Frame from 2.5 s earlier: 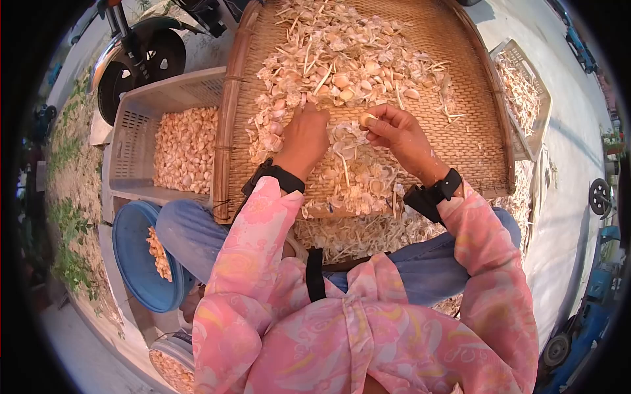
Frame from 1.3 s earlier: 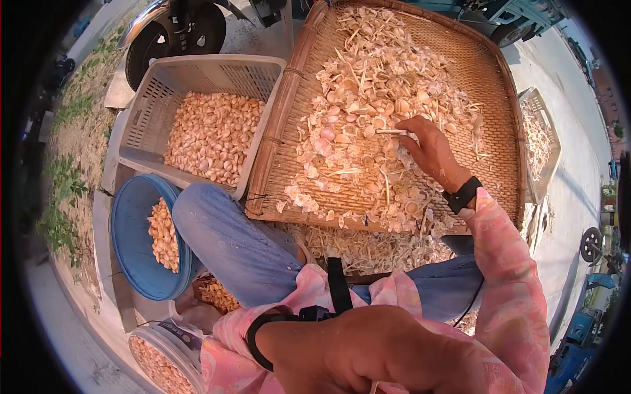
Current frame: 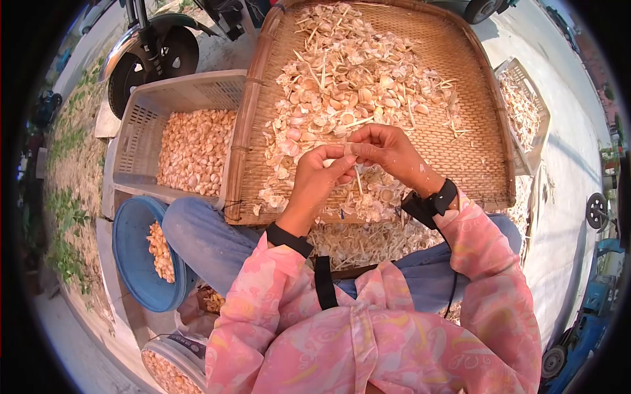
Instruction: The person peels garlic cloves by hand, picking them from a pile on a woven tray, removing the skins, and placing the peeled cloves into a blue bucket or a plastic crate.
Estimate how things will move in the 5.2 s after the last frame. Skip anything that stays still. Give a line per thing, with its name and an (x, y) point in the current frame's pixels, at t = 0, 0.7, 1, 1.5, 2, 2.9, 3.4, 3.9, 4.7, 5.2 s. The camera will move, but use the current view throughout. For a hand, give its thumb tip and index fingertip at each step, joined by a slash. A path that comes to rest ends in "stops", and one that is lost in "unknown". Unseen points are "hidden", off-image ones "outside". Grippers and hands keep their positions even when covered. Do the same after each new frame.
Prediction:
garlic clove: (349, 150) (346, 157) (352, 165) hidden hidden hidden hidden hidden hidden hidden
garlic clove: hidden hidden hidden hidden hidden hidden (358, 155) (412, 340) (355, 197) (340, 165)
left hand: (349, 154)/(349, 153) (349, 157)/(356, 163) (340, 163)/(346, 163) (214, 133)/(208, 123) (345, 161)/(343, 168) (313, 139)/(308, 126) (352, 157)/(350, 155) (388, 323)/(413, 305) outside (328, 161)/(340, 158)
right hand: (354, 145)/(351, 143) (356, 166)/(352, 152) (358, 167)/(356, 159) (336, 145)/(338, 136) (349, 172)/(351, 167) (333, 132)/(336, 124) (357, 164)/(362, 156) (359, 182)/(363, 173) (350, 179)/(352, 171) (344, 170)/(339, 157)

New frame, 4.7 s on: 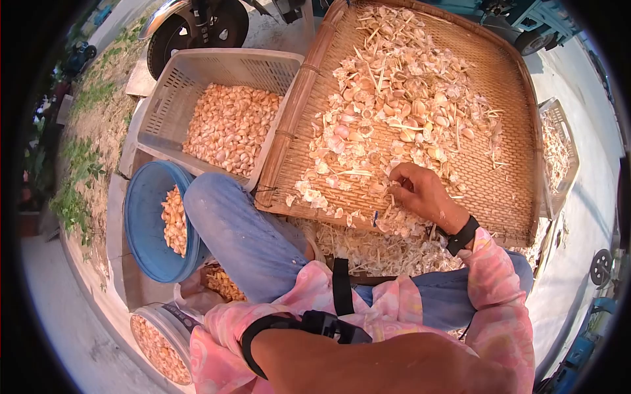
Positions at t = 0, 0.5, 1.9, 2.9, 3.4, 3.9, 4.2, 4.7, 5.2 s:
garlic clove: (418, 216) (397, 177) (365, 142) hidden hidden hidden hidden hidden hidden
right hand: (394, 190)/(397, 182) (401, 183)/(399, 169) (413, 178)/(414, 166) (418, 144)/(415, 131) (379, 134)/(377, 122) (430, 159)/(427, 161) (420, 150)/(414, 150) (395, 132)/(393, 131) (442, 145)/(440, 132)

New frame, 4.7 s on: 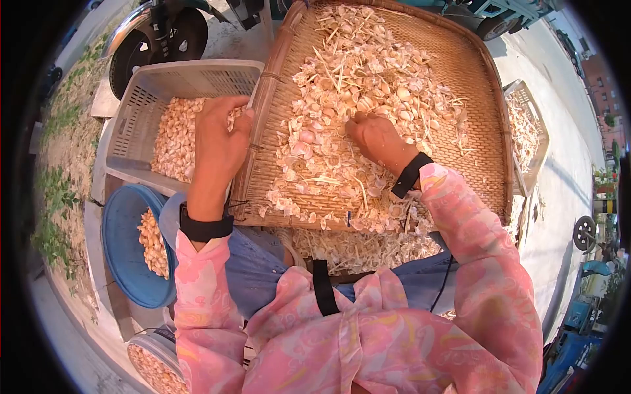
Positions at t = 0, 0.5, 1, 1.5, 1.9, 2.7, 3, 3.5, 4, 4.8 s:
garlic clove: hidden hidden hidden (332, 140) (348, 152) (386, 184) (405, 201) (357, 188) (309, 177) hidden
left hand: (244, 110)/(241, 102) (338, 113)/(349, 105) (340, 140)/(342, 129) (322, 137)/(335, 126) outside outside (401, 212)/(401, 168) (353, 190)/(355, 171) (297, 175)/(310, 164) (226, 243)/(225, 240)
right hand: (359, 132)/(357, 131) (407, 142)/(405, 129) (407, 144)/(404, 142) (322, 77)/(315, 71) (368, 141)/(366, 132) (393, 156)/(389, 149) (381, 174)/(379, 164) (386, 186)/(386, 181) (349, 120)/(347, 112) (358, 227)/(357, 220)

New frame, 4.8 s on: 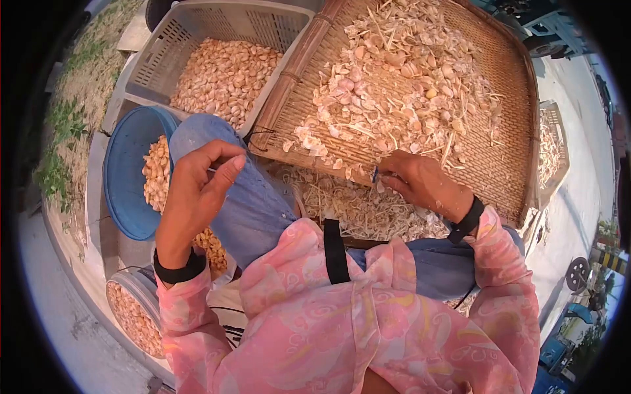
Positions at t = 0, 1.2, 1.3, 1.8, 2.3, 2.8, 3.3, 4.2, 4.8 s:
garlic clove: hidden (419, 135) (408, 128) hidden hidden hidden hidden hidden hidden
yellowish garlic clove: hidden hidden hidden hidden hidden (420, 93) (301, 108) (412, 129) hidden
left hand: (247, 158)/(245, 158) (411, 125)/(419, 125) (400, 116)/(410, 117) (249, 38)/(251, 29) (426, 94)/(422, 85) (420, 102)/(423, 89) (319, 119)/(308, 106) (416, 137)/(410, 125) (195, 253)/(193, 250)
right hand: (388, 180)/(388, 172) (420, 147)/(426, 155) (413, 164)/(423, 166) (449, 97)/(448, 89) (447, 111)/(448, 109) (451, 119)/(453, 115) (435, 120)/(435, 116) (415, 121)/(411, 124) (442, 124)/(445, 118)

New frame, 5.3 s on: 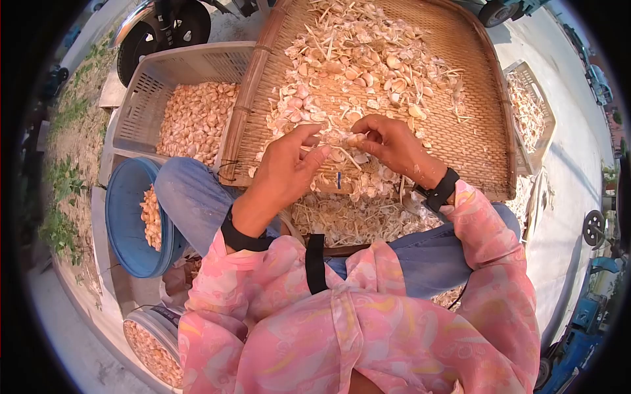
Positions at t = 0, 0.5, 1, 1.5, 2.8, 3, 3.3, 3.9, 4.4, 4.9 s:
garlic clove: (356, 139) (354, 119) (359, 126) (407, 94) hidden hidden hidden hidden hidden hidden
large garlic clove: hidden hidden hidden hidden (360, 89) (383, 95) (386, 111) (381, 113) (372, 121) (359, 126)
left hand: (324, 149)/(318, 133) (351, 113)/(355, 122) (355, 117)/(361, 132) (335, 80)/(338, 71) (363, 92)/(358, 88) (382, 91)/(379, 97) (383, 110)/(378, 113) (282, 75)/(295, 73) (375, 121)/(372, 125) (354, 120)/(362, 126)
right hand: (361, 146)/(357, 132) (362, 130)/(367, 121) (359, 133)/(362, 127) (419, 94)/(413, 92) (360, 100)/(363, 89) (374, 107)/(382, 94) (379, 128)/(379, 109) (373, 125)/(374, 109) (372, 133)/(368, 114) (367, 127)/(369, 123)

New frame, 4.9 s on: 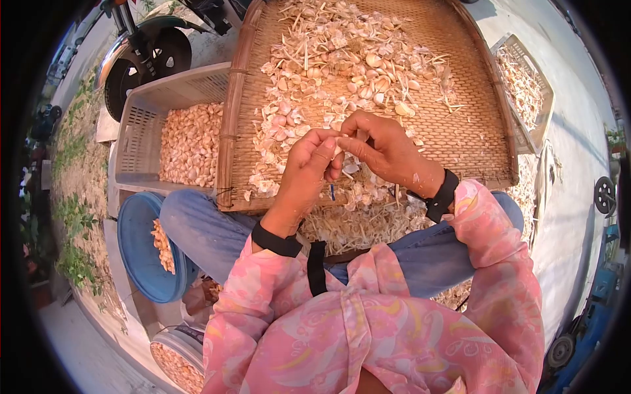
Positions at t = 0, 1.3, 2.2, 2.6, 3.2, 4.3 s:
garlic clove: hidden hidden (252, 114) (294, 114) (345, 118) hidden
left hand: (330, 139)/(341, 142) (273, 104)/(272, 95) (239, 119)/(244, 111) (327, 117)/(330, 106) (347, 116)/(348, 105) (260, 99)/(260, 90)
right hand: (344, 144)/(347, 139) (360, 101)/(357, 98) (337, 94)/(331, 87) outside unknown

